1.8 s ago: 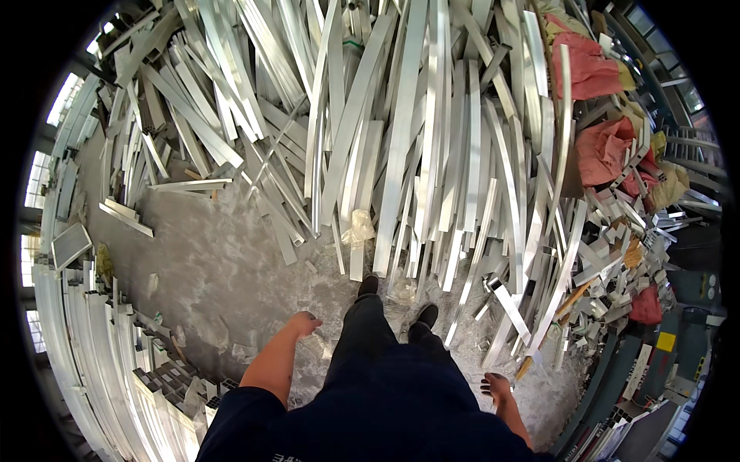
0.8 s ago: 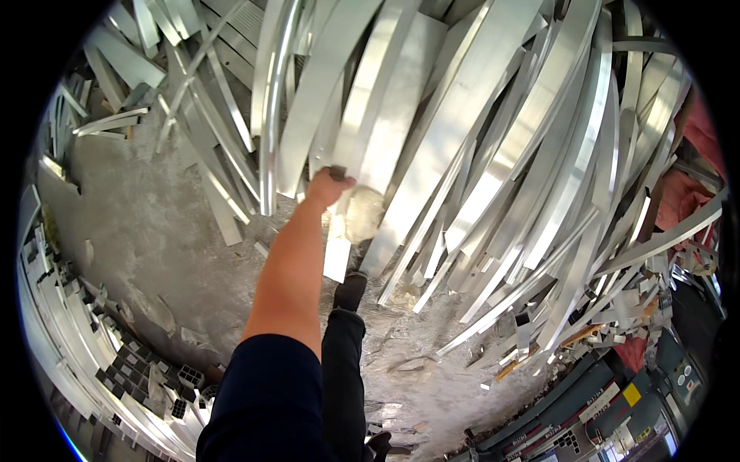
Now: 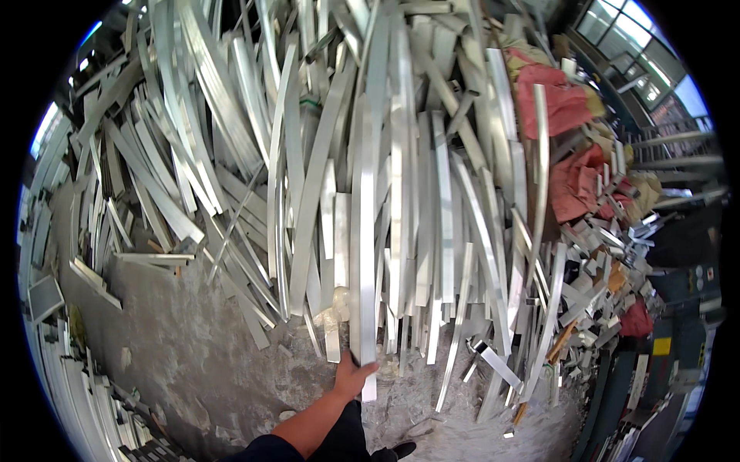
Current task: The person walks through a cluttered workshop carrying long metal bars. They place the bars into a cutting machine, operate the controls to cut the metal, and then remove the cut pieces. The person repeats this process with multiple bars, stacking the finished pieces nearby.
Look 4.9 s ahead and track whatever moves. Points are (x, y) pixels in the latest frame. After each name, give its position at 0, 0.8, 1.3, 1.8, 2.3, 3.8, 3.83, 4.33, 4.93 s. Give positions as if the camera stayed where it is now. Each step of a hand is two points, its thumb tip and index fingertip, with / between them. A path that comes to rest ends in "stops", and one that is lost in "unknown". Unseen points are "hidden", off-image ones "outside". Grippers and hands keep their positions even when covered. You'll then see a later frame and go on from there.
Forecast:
long silver aluminum bar: (369, 231) outside outside outside outside (642, 443) (642, 441) (635, 447) (633, 445)
left hand: (376, 362)/(362, 350) outside outside/(594, 461) (585, 441)/(590, 430) (599, 441)/(595, 437) (605, 445)/(601, 443) (605, 446)/(601, 443) (612, 436)/(609, 435) (612, 440)/(608, 439)
right hand: outside outside outside outside outside (646, 449)/(645, 448) (646, 449)/(645, 448) (649, 449)/(648, 448) (643, 454)/(640, 454)

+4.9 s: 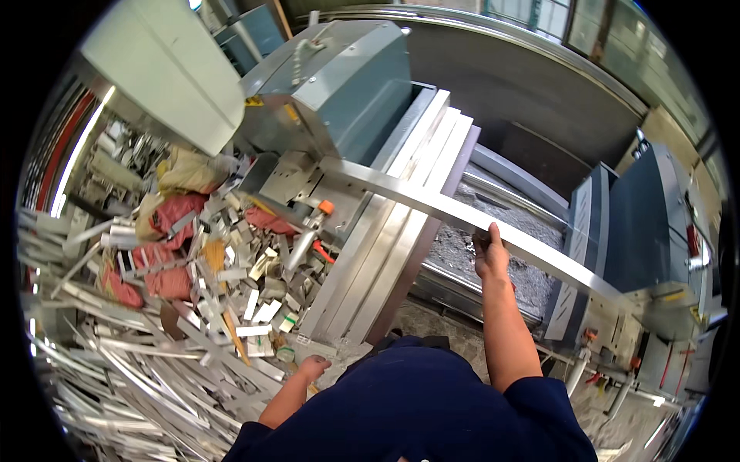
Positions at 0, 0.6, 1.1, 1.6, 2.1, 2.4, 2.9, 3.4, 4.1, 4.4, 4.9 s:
long silver aluminum bar: (476, 221) (450, 191) (396, 305) (365, 308) (296, 387) (261, 390) (239, 365) stops
left hand: (328, 365)/(326, 367) (296, 330)/(271, 318) (307, 354)/(301, 328) (317, 448)/(307, 439) (293, 443)/(295, 445) (248, 421)/(251, 425) (227, 382)/(224, 378) (271, 425)/(275, 419) (303, 434)/(298, 427) (295, 416)/(298, 409) (312, 409)/(306, 401)
right hand: (491, 225)/(492, 226) (480, 221)/(472, 219) (371, 336)/(368, 316) (321, 405)/(312, 369) (361, 374)/(370, 365) (392, 403)/(401, 400) (364, 416)/(375, 408) (413, 445)/(418, 443) (465, 454)/(464, 453) (461, 453)/(459, 451) (474, 446)/(474, 442)

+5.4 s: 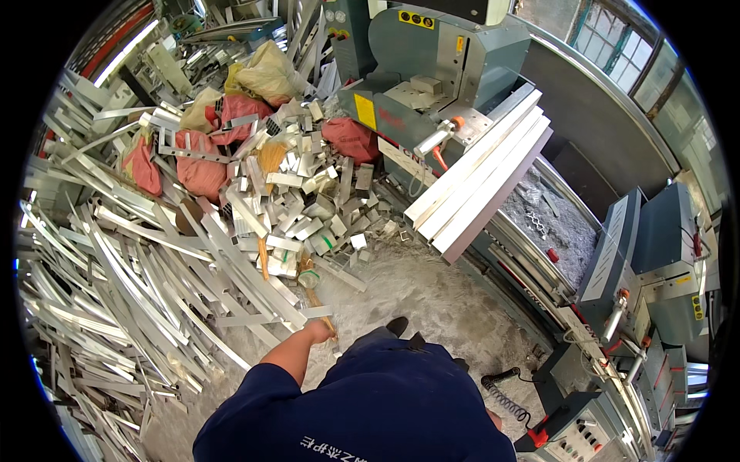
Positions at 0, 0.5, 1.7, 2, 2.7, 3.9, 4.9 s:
left hand: (335, 334)/(326, 335) (336, 323)/(328, 324) (401, 346)/(395, 339) (379, 348)/(367, 340) (370, 352)/(358, 353) (353, 352)/(353, 354) (346, 358)/(346, 369)
right hand: (484, 409)/(484, 408) (479, 414)/(479, 412) (561, 456)/(567, 456) (561, 454)/(570, 454) (585, 441)/(591, 438) (545, 311)/(547, 310) (527, 283)/(527, 290)

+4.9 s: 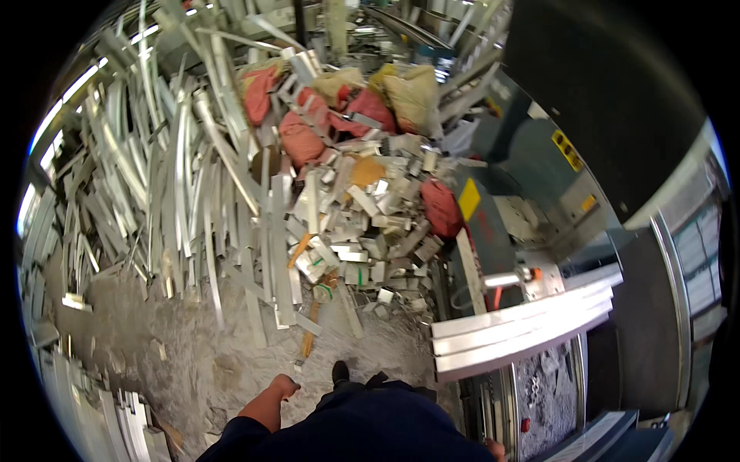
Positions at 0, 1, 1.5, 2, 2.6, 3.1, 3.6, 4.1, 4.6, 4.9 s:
left hand: (302, 385)/(295, 391) (253, 449)/(253, 450) (169, 428)/(173, 431) (151, 417)/(153, 418) (121, 376)/(125, 379) (100, 335)/(101, 338) (96, 320)/(98, 323) (96, 266)/(98, 269) stops
right hand: (485, 439)/(481, 443) (333, 330)/(338, 334) (229, 339)/(239, 339) (184, 312)/(191, 313) (152, 290)/(158, 292) (136, 289)/(142, 292) (131, 263)/(136, 267) (123, 284)/(126, 289) (130, 282)/(133, 287) (141, 264)/(144, 267)

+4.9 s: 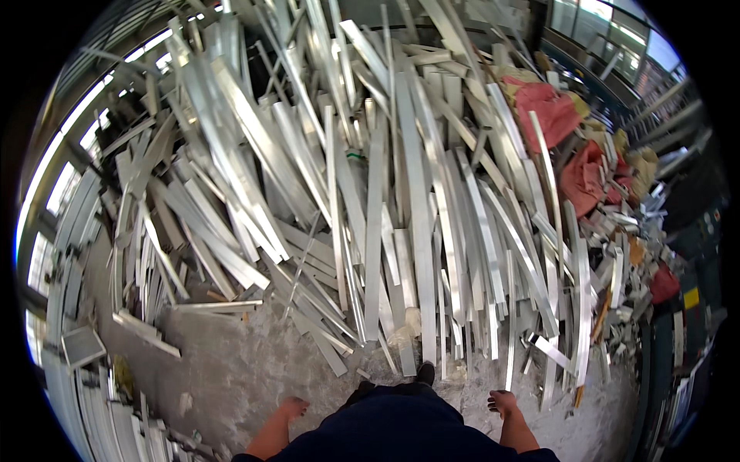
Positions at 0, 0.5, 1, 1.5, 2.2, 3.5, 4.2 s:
left hand: (309, 403)/(306, 405) (321, 424)/(319, 427) (316, 423)/(316, 426) (312, 419)/(312, 423) (311, 414)/(310, 418) outside outside
right hand: (491, 393)/(490, 395) (491, 379)/(491, 382) (477, 376)/(476, 379) (477, 392)/(478, 395) (475, 394)/(474, 396) (381, 379)/(390, 378) (274, 362)/(282, 357)

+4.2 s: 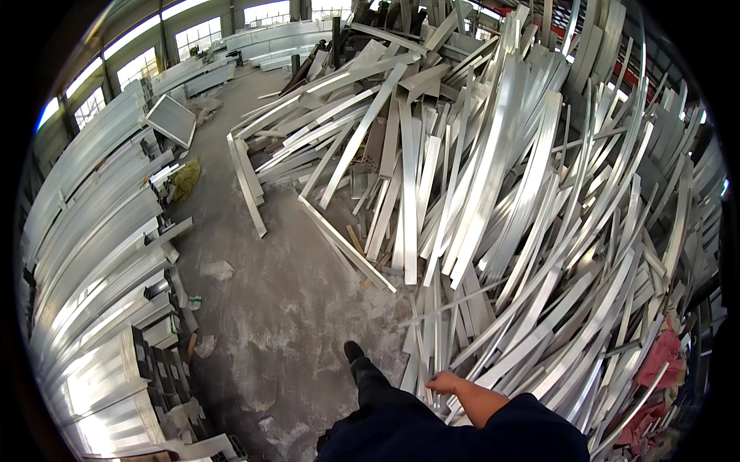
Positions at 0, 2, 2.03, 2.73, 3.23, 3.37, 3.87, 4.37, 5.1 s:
left hand: (300, 460)/outside (211, 248)/(212, 257) (211, 245)/(213, 253) (192, 214)/(193, 222) (176, 210)/(177, 217) (174, 207)/(175, 213) (168, 174)/(168, 180) (169, 165)/(167, 171) (180, 137)/(178, 142)
right hand: (426, 385)/(431, 385) (307, 174)/(311, 178) (303, 169)/(306, 173) (287, 163)/(289, 164) (238, 150)/(241, 153) (242, 153)/(245, 156) (223, 130)/(225, 134) (232, 134)/(235, 138) (233, 128)/(237, 129)

